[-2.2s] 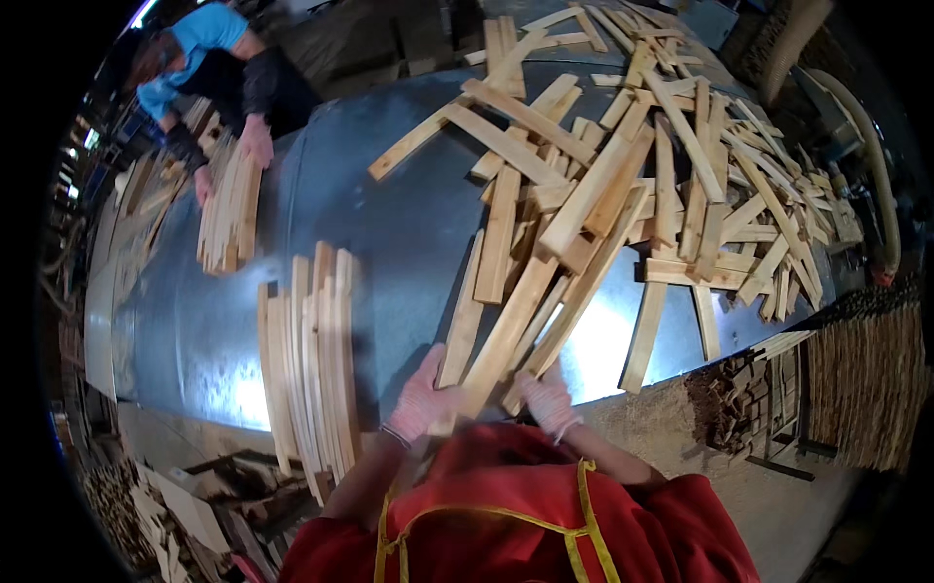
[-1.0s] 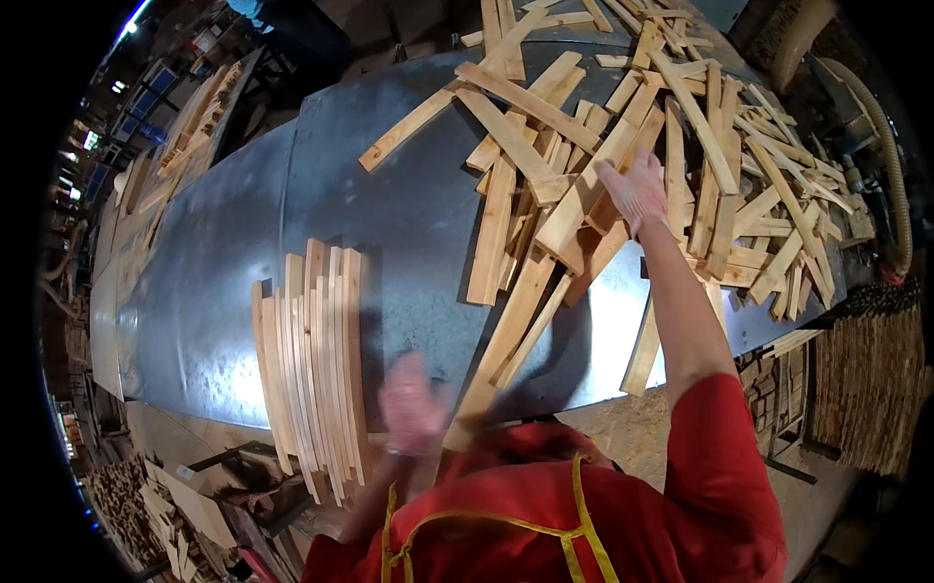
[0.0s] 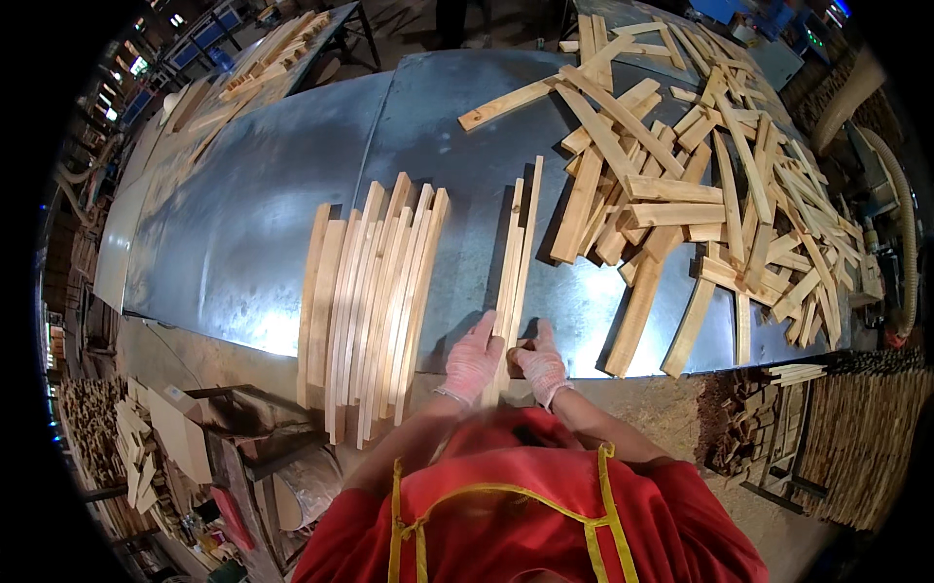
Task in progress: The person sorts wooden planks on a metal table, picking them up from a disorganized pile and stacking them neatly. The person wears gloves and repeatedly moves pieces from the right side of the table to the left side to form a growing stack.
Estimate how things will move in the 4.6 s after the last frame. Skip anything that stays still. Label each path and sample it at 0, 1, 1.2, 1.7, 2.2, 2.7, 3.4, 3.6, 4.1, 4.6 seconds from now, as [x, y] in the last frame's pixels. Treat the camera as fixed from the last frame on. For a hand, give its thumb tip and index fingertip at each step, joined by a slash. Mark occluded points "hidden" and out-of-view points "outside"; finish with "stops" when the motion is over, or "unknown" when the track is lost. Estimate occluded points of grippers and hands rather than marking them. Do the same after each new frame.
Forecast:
pair of long wooden planks: [517, 270] [447, 274] [447, 274] [447, 274] [447, 274] hidden hidden hidden hidden hidden
bundle of wooden planks: [579, 207] [594, 213] [591, 246] [555, 306] [493, 286] [479, 312] [479, 312] [473, 310] [463, 315] [463, 315]
flat pale wooden plank: [595, 134] [595, 134] [595, 134] [595, 134] [595, 134] [526, 161] [529, 283] [487, 280] [465, 307] [465, 307]
wide knotty wooden plank: hidden hidden hidden hidden [586, 249] [599, 238] [540, 264] [513, 285] [500, 302] [502, 283]
long tan wooden plank: [639, 303] [639, 303] [639, 303] [639, 303] [639, 303] [639, 303] [639, 303] [639, 303] [679, 308] [587, 298]
left hand: [499, 337]/[488, 309] [598, 224]/[577, 210] [594, 271]/[586, 249] [530, 394]/[506, 343] [480, 356]/[458, 323] [506, 194]/[492, 174] [534, 360]/[518, 339] [504, 373]/[488, 341] [452, 419]/[429, 384] [522, 401]/[531, 377]
right hand: [510, 352]/[533, 323] [603, 249]/[614, 250] [593, 286]/[589, 283] [539, 368]/[540, 356] [480, 349]/[498, 328] [570, 272]/[590, 238] [545, 345]/[554, 306] [503, 329]/[515, 294] [674, 325]/[693, 293] [591, 325]/[596, 298]

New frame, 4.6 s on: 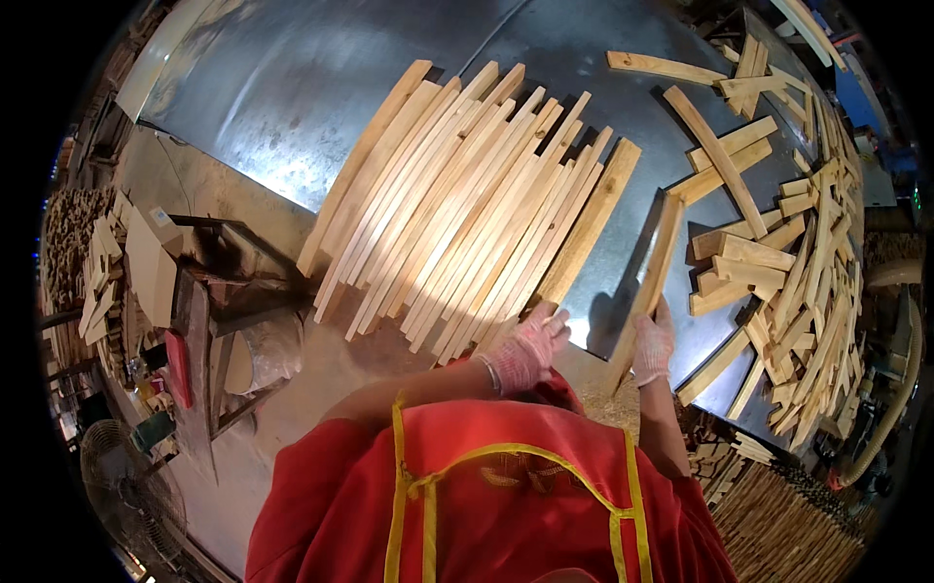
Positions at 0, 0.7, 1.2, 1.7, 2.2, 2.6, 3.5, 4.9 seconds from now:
wide knotty wooden plank: [585, 233] [553, 226] [521, 148] [607, 227] hidden hidden hidden hidden
long tan wooden plank: [648, 289] [564, 261] [568, 251] hidden hidden hidden hidden hidden
broad light wooden plank: hidden hidden hidden [773, 263] [726, 269] [716, 272] [707, 270] [626, 281]
left hand: [544, 357]/[562, 337] [517, 294]/[506, 260] [531, 171]/[512, 158] [589, 230]/[586, 213] [611, 339]/[605, 313] [641, 328]/[633, 299] [653, 281]/[673, 247] [537, 325]/[551, 292]
right hand: [638, 316]/[651, 292] [583, 163]/[575, 144] [579, 280]/[585, 248] [572, 332]/[568, 301] [775, 256]/[791, 268] [763, 289]/[776, 285] [770, 316]/[782, 312] [609, 321]/[621, 302]

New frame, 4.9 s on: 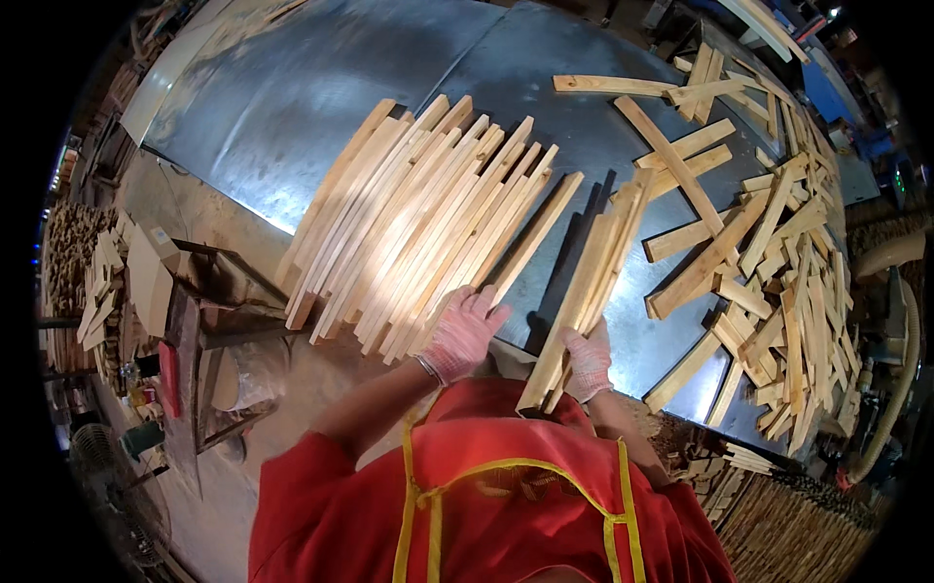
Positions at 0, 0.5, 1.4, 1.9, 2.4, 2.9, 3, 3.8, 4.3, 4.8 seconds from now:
long brownish wooden plank: [673, 160] [673, 160] [641, 160] [742, 142] [546, 275] [532, 256] [529, 241] hidden hidden hidden
broad light wooden plank: [584, 291] [530, 224] [514, 257] [514, 257] [534, 282] [528, 269] [530, 254] hidden hidden hidden
left hand: [489, 335]/[500, 303] [518, 313]/[512, 263] [487, 308]/[481, 287] [442, 415]/[427, 393] [493, 384]/[475, 376] [500, 380]/[487, 331] [507, 375]/[490, 322] [386, 364]/[393, 367] [388, 340]/[397, 331] [465, 398]/[455, 371]
right hand: [561, 328]/[575, 310] [514, 345]/[495, 323] [674, 219]/[689, 190] [700, 197]/[719, 180] [533, 308]/[543, 303] [525, 298]/[527, 276] [522, 299]/[510, 281] [601, 238]/[616, 209] [521, 247]/[538, 220] [616, 249]/[601, 239]

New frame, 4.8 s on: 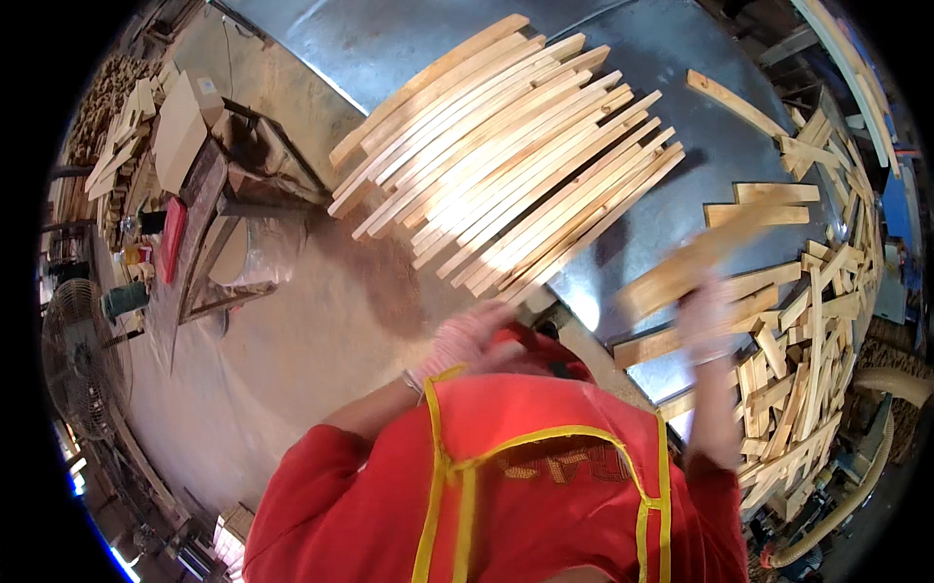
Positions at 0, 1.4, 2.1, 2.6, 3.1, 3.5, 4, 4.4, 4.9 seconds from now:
long orange-brown wooden plank: [693, 329] [693, 329] [718, 316] [617, 202] [579, 215] [579, 215] hidden hidden hidden
pair of knotty wooden planks: [700, 255] [520, 121] [466, 126] stops
slim wooden plank: hidden hidden [809, 285] [819, 331] [595, 170] [641, 249] [606, 228] [657, 226] [853, 269]
left hand: [513, 347]/[510, 314] [458, 251]/[448, 216] [650, 356]/[669, 317] [538, 270]/[551, 246] [534, 275]/[538, 251] [448, 278]/[445, 270] [395, 236]/[404, 222] [501, 245]/[508, 205] [592, 334]/[619, 299]
right hand: [715, 264]/[701, 247] [554, 228]/[563, 209] [760, 359]/[770, 337] [813, 329]/[822, 306] [615, 204]/[609, 199] [620, 245]/[631, 233] [586, 222]/[594, 217] [625, 232]/[618, 232] [860, 298]/[849, 281]

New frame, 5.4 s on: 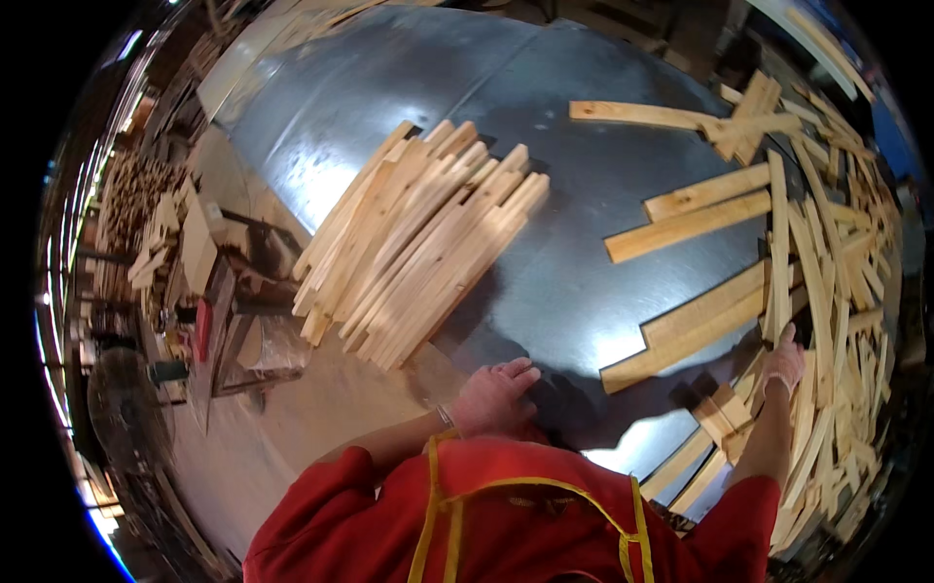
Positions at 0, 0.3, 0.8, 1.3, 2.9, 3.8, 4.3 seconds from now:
pale yellowish wooden plank: [779, 248] [666, 318] [478, 273] [487, 280] [498, 300] hidden hidden
long light wooden plank: hidden hidden hidden hidden [773, 295] [710, 363] [565, 302]
wide tan wooden plank: hidden hidden hidden hidden [771, 307] [771, 307] [706, 303]
left hand: [528, 411]/[534, 375] [479, 381]/[475, 344] [432, 330]/[437, 294] [436, 333]/[451, 308] [596, 419]/[626, 393] [468, 305]/[473, 267] [531, 355]/[525, 342]
right hand: [773, 352]/[793, 325] [670, 299]/[668, 302] [603, 335]/[630, 317] [755, 433]/[782, 414] [735, 434]/[754, 412] [643, 422]/[656, 393] [632, 364]/[653, 352]

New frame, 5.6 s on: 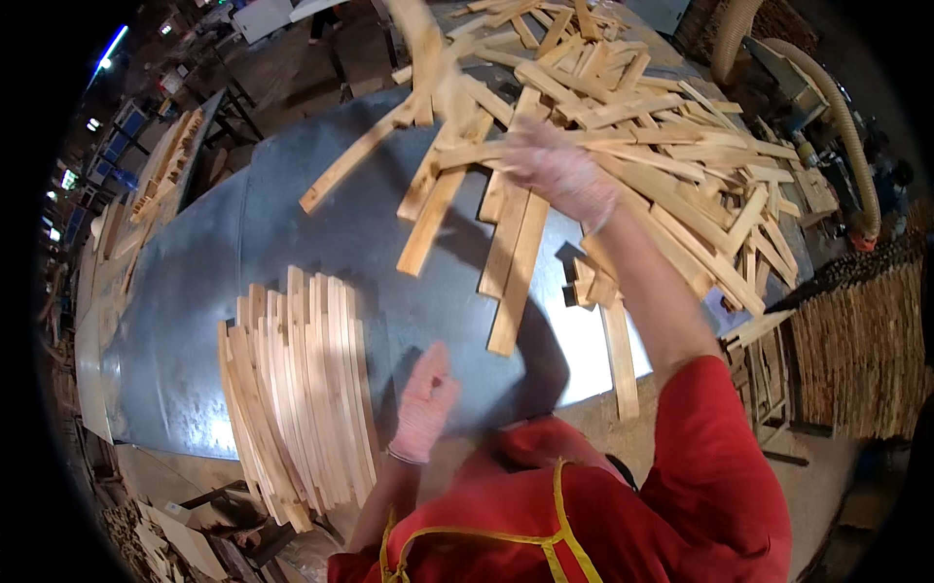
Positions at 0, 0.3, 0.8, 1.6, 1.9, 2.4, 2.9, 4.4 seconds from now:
short brown wooden plank: hidden [612, 269] [648, 152] hidden hidden hidden hidden hidden
smooth tan wooden plank: hidden [502, 133] [502, 133] [502, 133] [360, 336] [378, 366] [409, 336] [366, 404]
yellowish wooden plank: [518, 274] [518, 274] [518, 274] [430, 330] [407, 343] [359, 352] [365, 399] hidden
left hand: [456, 381]/[440, 353] [511, 377]/[497, 349] [557, 362]/[541, 335] [455, 360]/[438, 349] [428, 397]/[416, 386] [399, 387]/[396, 371] [440, 378]/[389, 366] [428, 446]/[399, 418]
right hand: [517, 184]/[507, 170] [627, 305]/[633, 261] [612, 74]/[623, 56] [473, 418]/[468, 373] [428, 387]/[421, 335] [444, 425]/[433, 394] [515, 168]/[529, 148] [600, 378]/[575, 353]

